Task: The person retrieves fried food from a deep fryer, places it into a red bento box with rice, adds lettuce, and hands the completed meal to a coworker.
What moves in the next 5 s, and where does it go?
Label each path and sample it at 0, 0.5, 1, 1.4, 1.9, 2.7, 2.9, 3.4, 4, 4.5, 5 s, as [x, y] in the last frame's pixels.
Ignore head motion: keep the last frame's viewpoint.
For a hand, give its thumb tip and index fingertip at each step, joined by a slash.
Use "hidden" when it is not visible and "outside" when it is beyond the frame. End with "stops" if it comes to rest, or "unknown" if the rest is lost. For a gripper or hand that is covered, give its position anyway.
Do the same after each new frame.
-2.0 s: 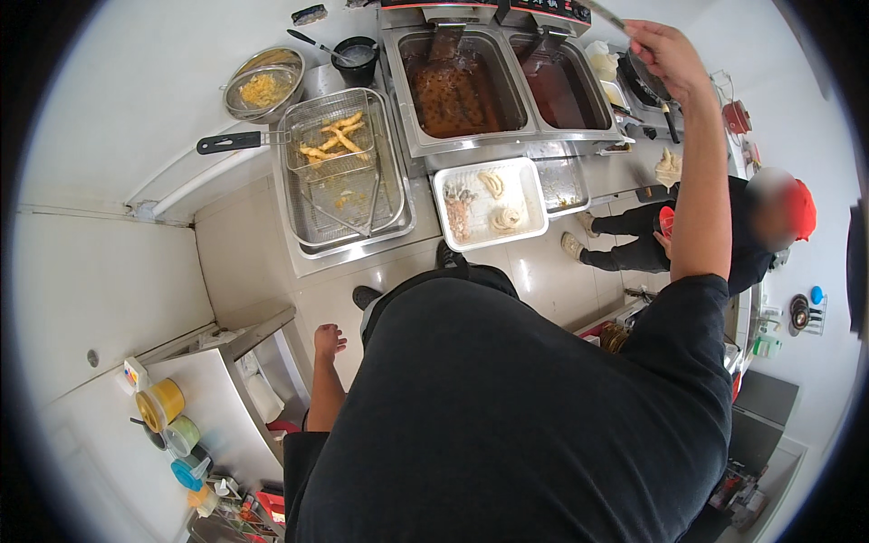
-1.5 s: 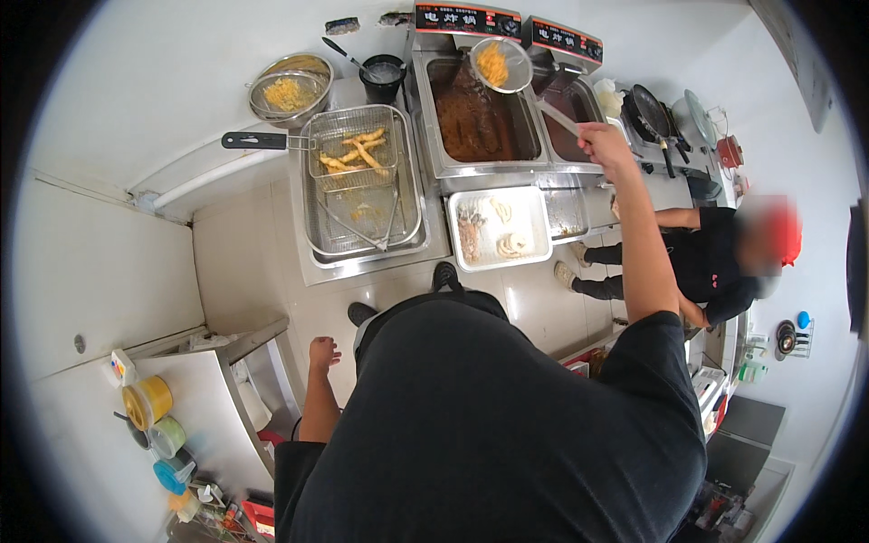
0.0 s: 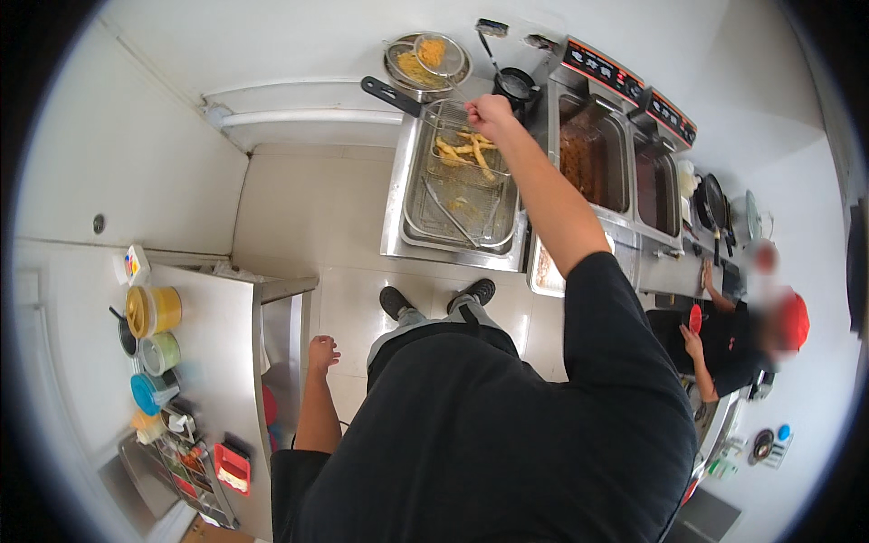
red bento box with rice: [232, 467] [232, 467] [232, 467] [236, 458] [230, 425] [284, 281] [329, 229] [377, 195] [399, 190] [406, 190] [395, 200]
large steel tongs: [464, 221] [464, 221] [464, 221] [464, 221] [464, 221] [464, 221] [464, 221] [453, 197] [496, 150] [520, 150] hidden
fried tempura shrimp: [482, 162] [482, 162] [482, 162] [482, 162] [482, 162] [482, 162] [482, 162] [482, 162] [482, 162] [475, 129] [480, 129]
left hand: [331, 339]/[330, 339] [333, 400]/[332, 398] [258, 417]/[267, 391] [227, 447]/[219, 442] [216, 423]/[218, 418] [254, 281]/[262, 283] [294, 225]/[298, 229] [349, 180]/[355, 188] [376, 186]/[372, 197] [376, 184]/[378, 193] [366, 188]/[367, 198]
right hand: [474, 102]/[471, 102] [406, 223]/[407, 240] [268, 444]/[240, 426] [352, 365]/[347, 365] [365, 344]/[368, 349] [450, 215]/[498, 194] [445, 209]/[500, 196] [447, 220]/[490, 217] [515, 174]/[528, 170] [527, 166]/[546, 182] [509, 138]/[513, 139]

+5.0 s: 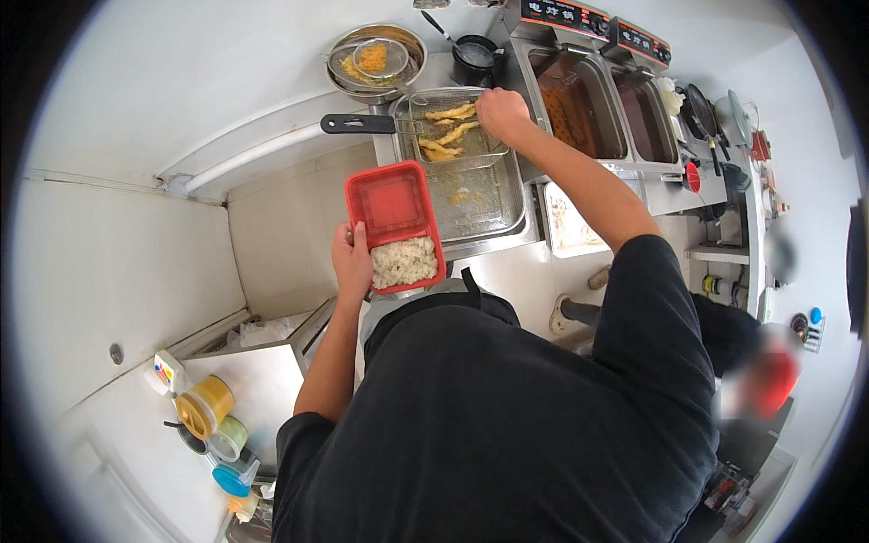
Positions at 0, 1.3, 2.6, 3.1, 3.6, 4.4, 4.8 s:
red bento box with rice: [395, 227] [415, 226] [428, 226] [410, 233] [407, 224] [421, 237] [422, 237]
large steel tongs: hidden [489, 110] [461, 159] [471, 110] [462, 162] [470, 178] [456, 188]
fried tempura shrimp: [451, 113] [398, 203] [402, 195] [385, 204] [376, 182] [399, 190] [399, 196]
fried tempura shrimp: [458, 132] [458, 132] [426, 205] [400, 211] [391, 188] [404, 210] [405, 213]
fried tempura shrimp: hidden [454, 118] hidden [448, 117] [411, 152] [430, 202] [432, 212]
left hand: [360, 222]/[365, 231] [362, 220]/[368, 230] [376, 214]/[380, 224] [360, 230]/[368, 240] [360, 214]/[368, 222] [370, 208]/[372, 218] [373, 212]/[377, 221]
right hand: [485, 115]/[490, 113] [504, 99]/[501, 96] [484, 134]/[474, 120] [481, 101]/[484, 100] [492, 158]/[492, 164] [494, 156]/[476, 136] [484, 161]/[458, 141]

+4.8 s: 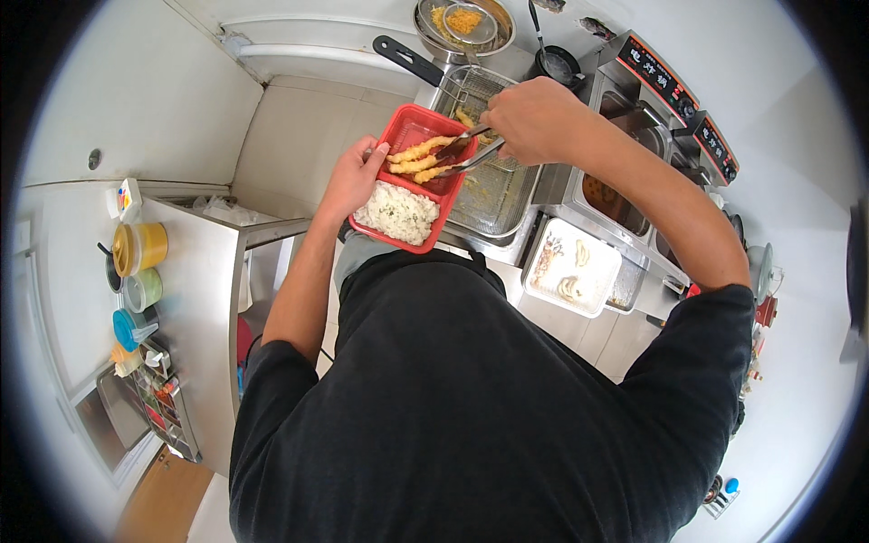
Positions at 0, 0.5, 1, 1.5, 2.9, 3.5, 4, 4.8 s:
red bento box with rice: [413, 178] [410, 164] [411, 175] [408, 177] [397, 169] [417, 172] [412, 176] [408, 162]
large steel tongs: [472, 147] [493, 132] [497, 134] [489, 131] [545, 115] [485, 148] [486, 140] [476, 134]
fried tempura shrimp: [418, 149] [416, 132] [413, 147] [413, 147] [401, 140] [427, 144] [420, 148] [402, 139]
fried tempura shrimp: [414, 164] [418, 145] [412, 162] [418, 161] [402, 154] [419, 159] [414, 162] [404, 151]
fried tempura shrimp: [439, 171] [436, 154] [439, 168] [440, 161] [428, 150] [438, 168] [435, 177] [430, 158]
fried tempura shrimp: hidden hidden hidden hidden [508, 115] [459, 160] [448, 162] [433, 151]
left hand: [385, 145]/[384, 157] [379, 131]/[379, 142] [383, 141]/[384, 151] [384, 140]/[380, 153] [366, 141]/[365, 152] [396, 135]/[392, 146] [392, 139]/[387, 150] [380, 129]/[379, 138]
right hand: [514, 153]/[500, 122] [525, 140]/[520, 113] [520, 123]/[547, 137] [536, 133]/[508, 98] [561, 131]/[567, 119] [528, 140]/[513, 128] [526, 125]/[501, 113] [515, 140]/[506, 118]

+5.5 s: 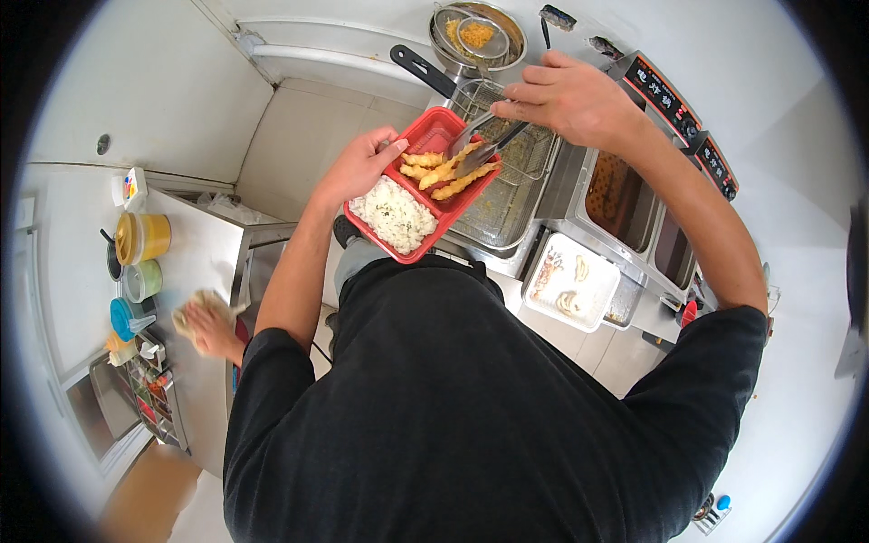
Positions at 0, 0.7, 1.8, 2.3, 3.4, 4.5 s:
red bento box with rice: [420, 185] [419, 176] [387, 178] [391, 170] [488, 139] [335, 153]
large steel tongs: [492, 133] [497, 136] [510, 126] [494, 139] [563, 148] [503, 154]
fried tempura shrimp: [422, 159] [426, 149] [388, 151] [390, 145] [486, 113] [322, 135]
fried tempura shrimp: [415, 172] [421, 164] [385, 167] [387, 161] [477, 124] [319, 149]
fried tempura shrimp: [444, 170] [449, 167] [409, 159] [414, 148] [512, 125] [352, 124]
fried tempura shrimp: [463, 182] [462, 174] [424, 161] [426, 150] [522, 129] [364, 125]
fried tempura shrimp: [476, 145] [476, 145] [476, 145] [481, 148] [502, 115] [338, 123]
left hand: [404, 144]/[397, 156] [403, 137]/[399, 147] [357, 146]/[356, 158] [360, 143]/[358, 156] [471, 102]/[460, 111] [299, 132]/[306, 141]
right hand: [536, 114]/[501, 102] [536, 118]/[504, 106] [513, 130]/[558, 149] [498, 134]/[530, 149] [566, 188]/[567, 213] [509, 72]/[504, 94]

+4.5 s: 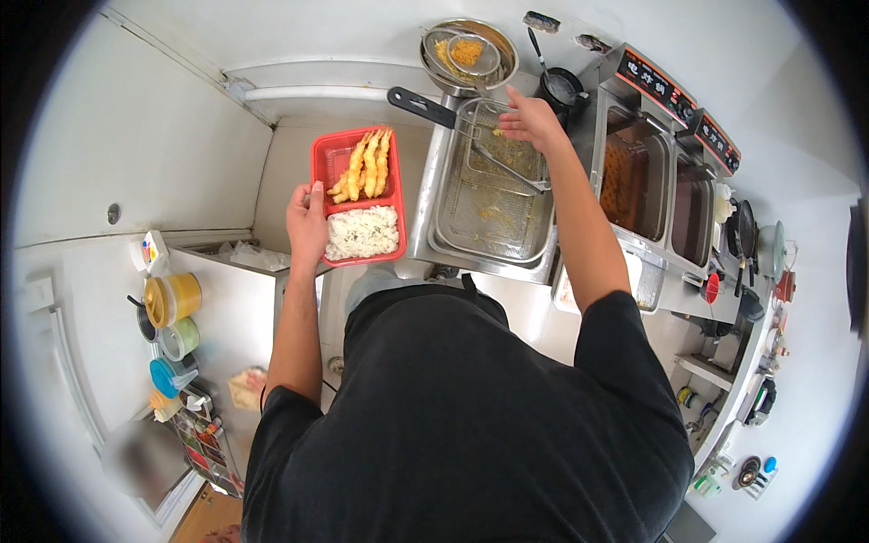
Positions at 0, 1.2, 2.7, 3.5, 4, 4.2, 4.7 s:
round mesh skimmer: [472, 54] outside outside [466, 56] [466, 49] stops
clump of golden fried pieces: [466, 52] outside [475, 25] [291, 114] [257, 314] [251, 326] [246, 352]
red bento box with rice: [358, 195] [462, 36] [463, 39] [286, 138] [263, 327] [254, 339] [237, 360]
left hand: [319, 181]/[327, 189] [433, 8]/[427, 17] [436, 13]/[432, 21] [247, 139]/[254, 147] [245, 334]/[252, 336] [236, 343]/[242, 346] [221, 370]/[216, 370]
right hand: [509, 89]/[507, 110] [536, 70]/[536, 75] [545, 87]/[549, 83] [502, 85]/[521, 72] [339, 243]/[335, 237] [277, 290]/[274, 284] [179, 329]/[181, 323]

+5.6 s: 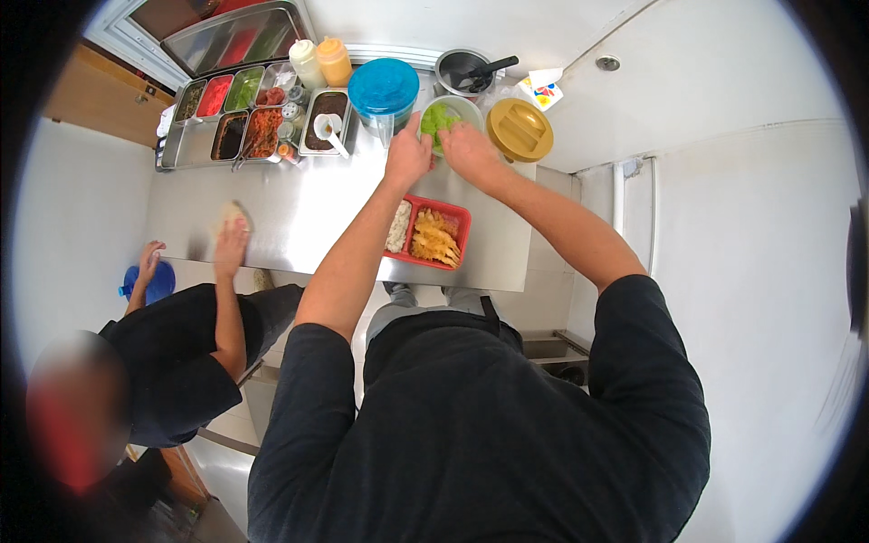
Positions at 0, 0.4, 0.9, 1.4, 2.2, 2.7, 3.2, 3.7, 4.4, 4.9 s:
clear plastic lettuce tub: [449, 125] [441, 132] [439, 139] stops
small metal tongs: hidden [458, 134] [472, 131] [473, 207] [467, 230] [457, 197] [455, 217] [453, 218] [450, 210] [472, 157]
bunch of green lettuce: [437, 119] [441, 130] [445, 128] [452, 204] [448, 217] [449, 219] [449, 223] [444, 220] stops
left hand: [426, 138]/[418, 115] [422, 138]/[411, 122] [405, 156]/[395, 152] [417, 222]/[408, 190] [421, 194]/[425, 183] [393, 205]/[392, 194] [385, 212]/[384, 200] [384, 216]/[383, 204] [374, 222]/[372, 211] [365, 231]/[363, 220]
right hand: [448, 141]/[454, 141] [467, 141]/[472, 143] [480, 138]/[483, 134] [494, 220]/[491, 219] [475, 237]/[484, 243] [473, 209]/[476, 209] [471, 219]/[475, 215] [466, 227]/[469, 218] [463, 222]/[465, 215] [478, 180]/[484, 173]

